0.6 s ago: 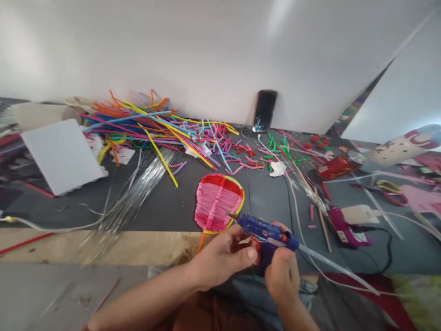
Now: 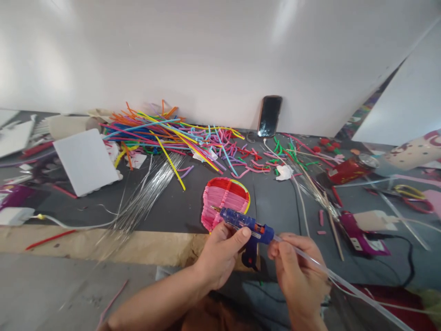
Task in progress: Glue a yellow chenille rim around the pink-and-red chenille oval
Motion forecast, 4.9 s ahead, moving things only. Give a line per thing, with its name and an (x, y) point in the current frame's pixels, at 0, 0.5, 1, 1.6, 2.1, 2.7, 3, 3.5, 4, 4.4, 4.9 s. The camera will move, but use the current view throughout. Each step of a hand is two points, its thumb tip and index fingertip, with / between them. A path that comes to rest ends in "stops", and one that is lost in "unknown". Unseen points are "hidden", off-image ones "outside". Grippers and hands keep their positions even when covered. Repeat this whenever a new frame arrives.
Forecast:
blue hot glue gun: (248, 228) (259, 233) (289, 235) (318, 217) (319, 221) (311, 223) (311, 225) (330, 218) (293, 193) (279, 176) (311, 175)
pink-and-red chenille oval with yellow rim and stem: (225, 200) (225, 200) (225, 200) (225, 200) (225, 200) (225, 200) (225, 200) (225, 200) (227, 207) (227, 211) (227, 215)
left hand: (250, 228)/(252, 227) (260, 232)/(264, 233) (259, 231)/(264, 236) (188, 212)/(194, 211) (191, 213)/(198, 212) (193, 216)/(199, 214) (194, 215)/(200, 214) (198, 215)/(204, 210) (225, 186)/(228, 177) (228, 183)/(229, 184) (233, 186)/(232, 188)
right hand: (282, 244)/(283, 244) (267, 247)/(264, 235) (288, 240)/(274, 245) (316, 221)/(305, 226) (318, 227)/(301, 224) (331, 223)/(306, 248) (342, 225)/(305, 249) (371, 221)/(321, 240) (311, 183)/(288, 208) (295, 168)/(275, 189) (327, 166)/(302, 186)

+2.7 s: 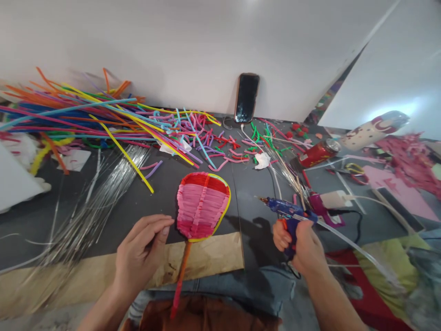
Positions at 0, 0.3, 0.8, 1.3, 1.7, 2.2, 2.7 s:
blue hot glue gun: (292, 216) (292, 218) (310, 210) (275, 188) (260, 170) (291, 167) (321, 173)
pink-and-red chenille oval with yellow rim and stem: (203, 205) (203, 205) (203, 205) (206, 209) (206, 213) (207, 219) (208, 220)
left hand: (165, 229)/(173, 226) (165, 229)/(174, 225) (170, 228)/(177, 220) (202, 185)/(205, 174) (205, 180)/(206, 181) (211, 183)/(211, 185) (258, 164)/(256, 164)
right hand: (311, 216)/(288, 242) (321, 217)/(286, 242) (347, 212)/(301, 232) (293, 177)/(270, 204) (276, 161)/(256, 184) (307, 157)/(283, 179) (343, 164)/(307, 181)

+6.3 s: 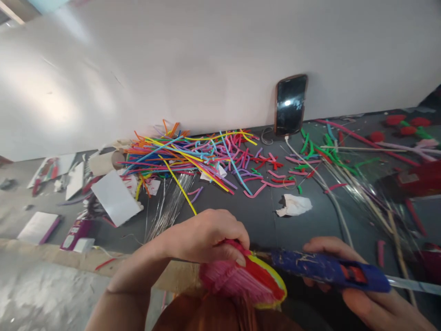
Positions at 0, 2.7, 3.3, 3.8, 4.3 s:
blue hot glue gun: (329, 270) (361, 274) (332, 270) (328, 258) (326, 248)
pink-and-red chenille oval with yellow rim and stem: (241, 278) (240, 276) (241, 277) (238, 272) (226, 247)
left hand: (247, 262)/(245, 259) (250, 262)/(248, 256) (247, 256)/(245, 257) (244, 252)/(242, 251) (227, 212)/(229, 209)
right hand: (347, 289)/(306, 254) (376, 302)/(324, 251) (349, 304)/(307, 253) unknown

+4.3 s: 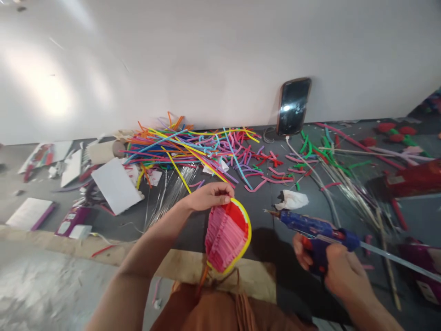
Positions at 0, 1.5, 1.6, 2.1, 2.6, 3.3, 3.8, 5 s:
blue hot glue gun: (321, 234) (266, 208) (266, 209) (262, 210) (267, 214) (268, 214) (269, 213) (407, 268)
pink-and-red chenille oval with yellow rim and stem: (227, 235) (221, 224) (222, 224) (222, 225) (223, 226) (222, 226) (224, 226) (212, 225)
left hand: (231, 201)/(231, 199) (224, 196)/(223, 197) (224, 197)/(224, 198) (225, 201)/(225, 199) (225, 201)/(225, 199) (224, 200)/(224, 199) (226, 200)/(226, 200) (196, 215)/(197, 193)
right hand: (318, 236)/(304, 252) (266, 215)/(262, 206) (265, 216)/(261, 206) (260, 217)/(258, 207) (264, 223)/(262, 210) (265, 223)/(263, 211) (266, 222)/(263, 209) (365, 265)/(350, 271)

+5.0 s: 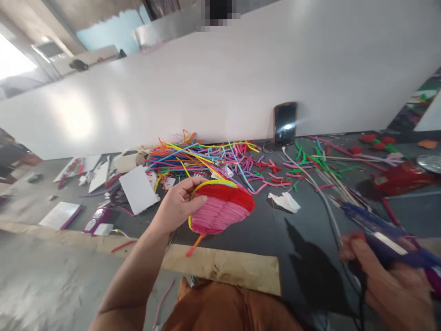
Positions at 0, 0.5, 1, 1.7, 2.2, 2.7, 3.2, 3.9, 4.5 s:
blue hot glue gun: (382, 241) (302, 201) (377, 245) (340, 287) (342, 300) (342, 299) (336, 289) (311, 247) (289, 238)
pink-and-red chenille oval with yellow rim and stem: (220, 207) (232, 214) (236, 236) (236, 236) (233, 225) (241, 230) (241, 230) (233, 239) (230, 250)
left hand: (208, 197)/(208, 184) (220, 230)/(232, 220) (227, 254)/(232, 242) (207, 259)/(215, 242) (206, 254)/(209, 242) (245, 290)/(249, 280) (246, 209)/(256, 205) (228, 217)/(230, 213) (232, 211)/(232, 216)
right hand: (351, 243)/(340, 251) (289, 201)/(289, 203) (346, 243)/(341, 243) (319, 288)/(318, 289) (323, 301)/(320, 302) (323, 302)/(322, 300) (323, 294)/(316, 287) (305, 250)/(299, 255) (284, 242)/(284, 250)

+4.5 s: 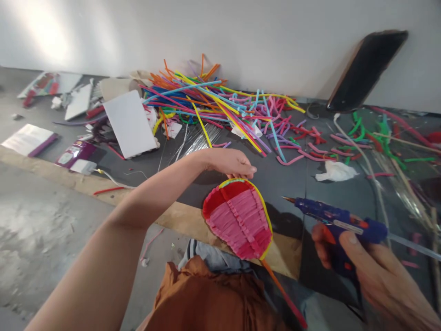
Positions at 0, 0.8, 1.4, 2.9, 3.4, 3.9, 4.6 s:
blue hot glue gun: (342, 223) outside outside hidden hidden hidden (348, 225)
crumpled white tissue: (337, 171) (348, 167) (395, 186) (374, 193) (160, 152) (166, 158) (166, 158)
left hand: (256, 175)/(252, 182) (355, 167)/(383, 153) (426, 172)/(425, 137) (348, 207)/(369, 196) (158, 158)/(165, 150) (224, 176)/(235, 165) (256, 184)/(265, 189)
right hand: (335, 227)/(325, 235) (427, 223)/outside (423, 179)/outside unknown

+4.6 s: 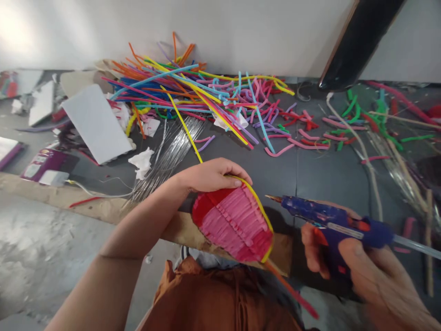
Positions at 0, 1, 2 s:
blue hot glue gun: (338, 225) (300, 209) (305, 214)
pink-and-red chenille oval with yellow rim and stem: (233, 221) (242, 227) (242, 227)
right hand: (337, 234)/(315, 223) (296, 218)/(290, 201) (296, 224)/(295, 203)

